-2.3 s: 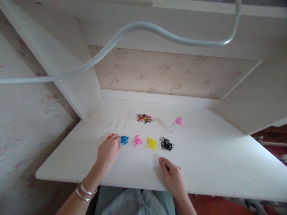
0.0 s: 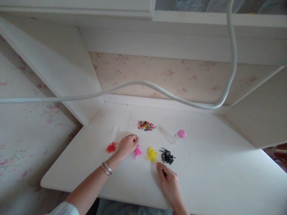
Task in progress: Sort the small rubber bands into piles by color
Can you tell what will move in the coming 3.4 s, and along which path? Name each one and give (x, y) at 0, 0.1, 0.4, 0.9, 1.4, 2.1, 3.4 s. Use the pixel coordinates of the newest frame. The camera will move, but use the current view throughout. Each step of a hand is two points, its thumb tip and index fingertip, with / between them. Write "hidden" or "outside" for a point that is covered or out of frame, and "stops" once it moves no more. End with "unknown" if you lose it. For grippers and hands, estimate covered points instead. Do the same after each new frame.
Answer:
left hand: (137, 139)/(138, 140) (138, 136)/(138, 137) (141, 128)/(138, 127) (140, 130)/(139, 131) (167, 151)/(165, 155) (115, 163)/(118, 160) (115, 168)/(118, 164)
right hand: (159, 166)/(155, 165) (159, 166)/(155, 165) (159, 166)/(155, 165) (159, 166)/(155, 165) (160, 169)/(156, 170) (148, 139)/(149, 139) (155, 134)/(157, 133)

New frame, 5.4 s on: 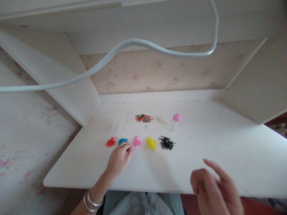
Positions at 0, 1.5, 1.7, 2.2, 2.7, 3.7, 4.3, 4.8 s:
blue rubber band: (146, 127) (120, 142) (119, 142) hidden hidden hidden hidden hidden
left hand: (132, 148)/(134, 149) (119, 145)/(119, 145) (118, 145)/(118, 143) (109, 156)/(112, 157) (106, 156)/(110, 156) (107, 155)/(111, 160) (108, 156)/(112, 162) (108, 156)/(112, 163)
right hand: (202, 178)/(198, 164) (182, 164)/(182, 161) (182, 164)/(183, 162) (152, 145)/(152, 142) (147, 122)/(149, 121) (149, 120)/(150, 121) stops

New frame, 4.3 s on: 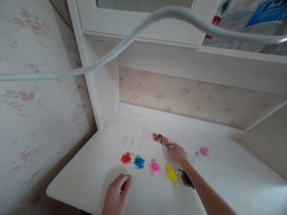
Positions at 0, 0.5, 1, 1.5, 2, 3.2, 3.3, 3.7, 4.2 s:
black rubber band: (168, 145) (168, 143) (166, 146) (190, 171) hidden hidden hidden hidden hidden
left hand: (132, 177)/(132, 185) (132, 178)/(132, 186) (133, 180)/(133, 185) (134, 181)/(134, 183) (137, 181)/(135, 181) (152, 147)/(152, 149) (154, 143)/(153, 144) (156, 141)/(154, 138) (154, 140)/(152, 138)
right hand: (169, 146)/(169, 145) (170, 144)/(168, 145) (170, 147)/(168, 149) (195, 173)/(190, 173) (205, 183)/(200, 182) (202, 182)/(196, 181) stops

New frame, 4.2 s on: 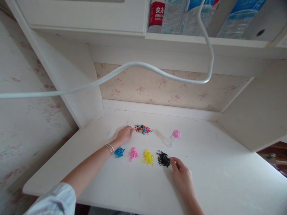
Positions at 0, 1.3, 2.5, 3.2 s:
red rubber band: (134, 129) (103, 152) (101, 157) (101, 157)
left hand: (134, 131)/(133, 130) (102, 152)/(104, 153) (95, 167)/(93, 170) (98, 175)/(95, 183)
right hand: (172, 159)/(170, 160) (170, 160)/(168, 161) (158, 150)/(159, 153) (127, 133)/(131, 131)

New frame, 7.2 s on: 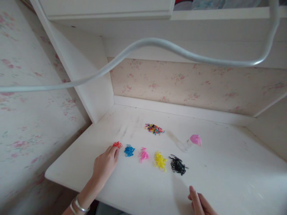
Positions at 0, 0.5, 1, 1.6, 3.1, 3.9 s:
left hand: (117, 151)/(117, 148) (115, 158)/(113, 162) (111, 162)/(102, 174) (110, 169)/(98, 181) (107, 165)/(98, 177) (108, 166)/(97, 178)

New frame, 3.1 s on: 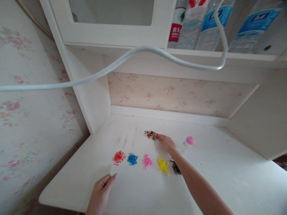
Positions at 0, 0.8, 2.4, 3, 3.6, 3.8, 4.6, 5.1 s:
yellow rubber band: hidden (161, 138) (162, 137) (162, 139) (160, 148) (157, 153) hidden hidden
right hand: (160, 137)/(159, 136) (162, 138)/(162, 137) (164, 138)/(164, 139) (164, 140)/(164, 141) (161, 146)/(160, 149) (157, 151)/(156, 156) (155, 149)/(155, 153) (164, 139)/(164, 138)

